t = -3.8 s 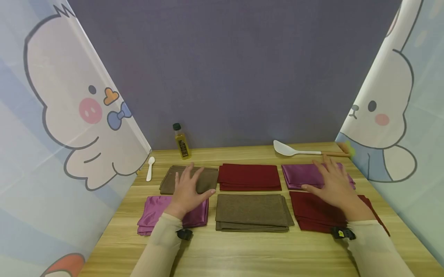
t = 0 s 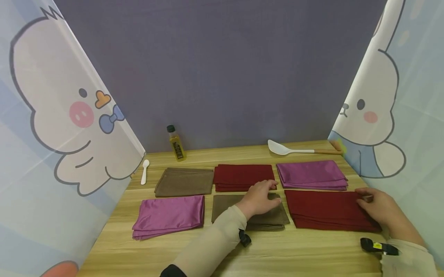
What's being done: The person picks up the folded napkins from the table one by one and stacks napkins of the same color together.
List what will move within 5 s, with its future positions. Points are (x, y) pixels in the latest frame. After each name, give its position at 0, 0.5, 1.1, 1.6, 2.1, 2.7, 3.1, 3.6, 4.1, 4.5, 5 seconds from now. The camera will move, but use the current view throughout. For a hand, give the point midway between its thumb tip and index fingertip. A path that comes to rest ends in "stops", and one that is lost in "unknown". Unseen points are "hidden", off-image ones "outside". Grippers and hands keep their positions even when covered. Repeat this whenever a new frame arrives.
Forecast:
folded dark red napkin: (330, 210) (330, 210) (330, 210) (329, 209) (330, 211) (330, 210) (330, 209) (329, 205) (327, 200) (321, 193) (321, 186)
left hand: (282, 194) (289, 198) (293, 200) (292, 198) (295, 205) (296, 204) (298, 203) (301, 201) (298, 198) (289, 192) (286, 186)
right hand: (365, 198) (364, 200) (364, 202) (364, 199) (365, 194) (364, 191) (365, 189) (367, 187) (367, 182) (363, 179) (364, 168)

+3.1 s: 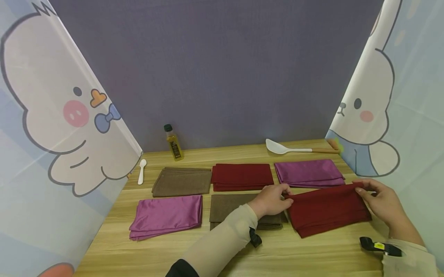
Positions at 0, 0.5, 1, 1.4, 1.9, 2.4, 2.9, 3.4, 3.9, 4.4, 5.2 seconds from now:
folded dark red napkin: (327, 208) (327, 205) (325, 199) (320, 192) (320, 186) (302, 175) (285, 172) (271, 169) (260, 166) (250, 164) (245, 165)
left hand: (296, 203) (299, 200) (296, 198) (288, 191) (285, 185) (269, 171) (254, 164) (242, 160) (229, 155) (219, 153) (213, 153)
right hand: (362, 188) (364, 186) (364, 181) (360, 178) (361, 168) (343, 159) (324, 157) (311, 155) (297, 152) (286, 149) (277, 150)

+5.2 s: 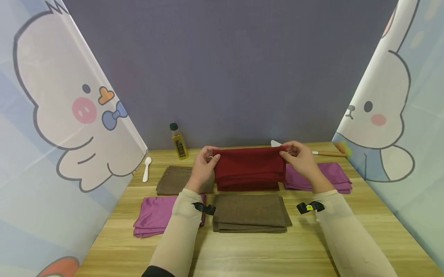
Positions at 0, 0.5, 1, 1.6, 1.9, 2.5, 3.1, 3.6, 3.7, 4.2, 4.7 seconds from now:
folded dark red napkin: (250, 165) (249, 168) (249, 171) (248, 175) stops
left hand: (218, 153) (218, 156) (218, 158) (218, 161) (219, 163) (221, 168) stops
right hand: (283, 151) (281, 155) (279, 158) (277, 161) (277, 162) (277, 164) (278, 164) (277, 165) (277, 166) stops

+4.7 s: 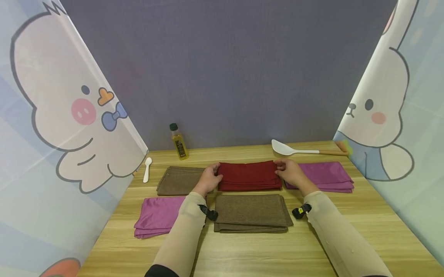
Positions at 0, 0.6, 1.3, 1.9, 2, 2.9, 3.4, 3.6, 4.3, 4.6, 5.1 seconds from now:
left hand: (220, 171) (221, 171) (221, 174) (220, 178) (220, 179) (221, 193) (222, 197) (222, 199) (223, 205) (223, 209) (223, 211)
right hand: (277, 169) (277, 169) (278, 172) (280, 181) (280, 182) (284, 189) (283, 191) (283, 192) (281, 203) (280, 207) (281, 209)

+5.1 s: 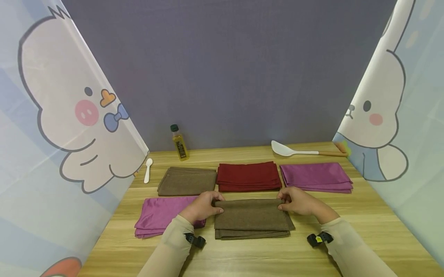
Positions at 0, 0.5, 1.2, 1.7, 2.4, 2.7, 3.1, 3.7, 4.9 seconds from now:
folded brown napkin: (253, 218) (253, 218) (252, 211) (251, 209) (251, 206) (251, 206) (249, 204) (248, 200) (245, 194)
left hand: (223, 212) (223, 213) (222, 203) (221, 200) (221, 197) (221, 197) (220, 194) (220, 192) (219, 187)
right hand: (280, 209) (280, 209) (281, 203) (279, 199) (279, 196) (278, 197) (277, 196) (277, 192) (273, 189)

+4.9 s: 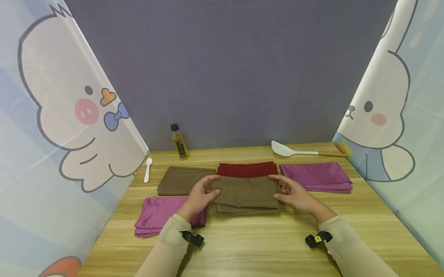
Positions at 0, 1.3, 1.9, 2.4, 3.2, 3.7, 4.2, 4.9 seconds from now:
folded brown napkin: (245, 194) (228, 182) (216, 178) (209, 176) (202, 176) (195, 175) (189, 176) (185, 176)
left hand: (219, 186) (199, 179) (187, 176) (179, 176) (171, 176) (164, 176) (157, 177) (152, 177)
right hand: (273, 189) (256, 178) (244, 176) (236, 175) (226, 175) (218, 174) (210, 175) (204, 177)

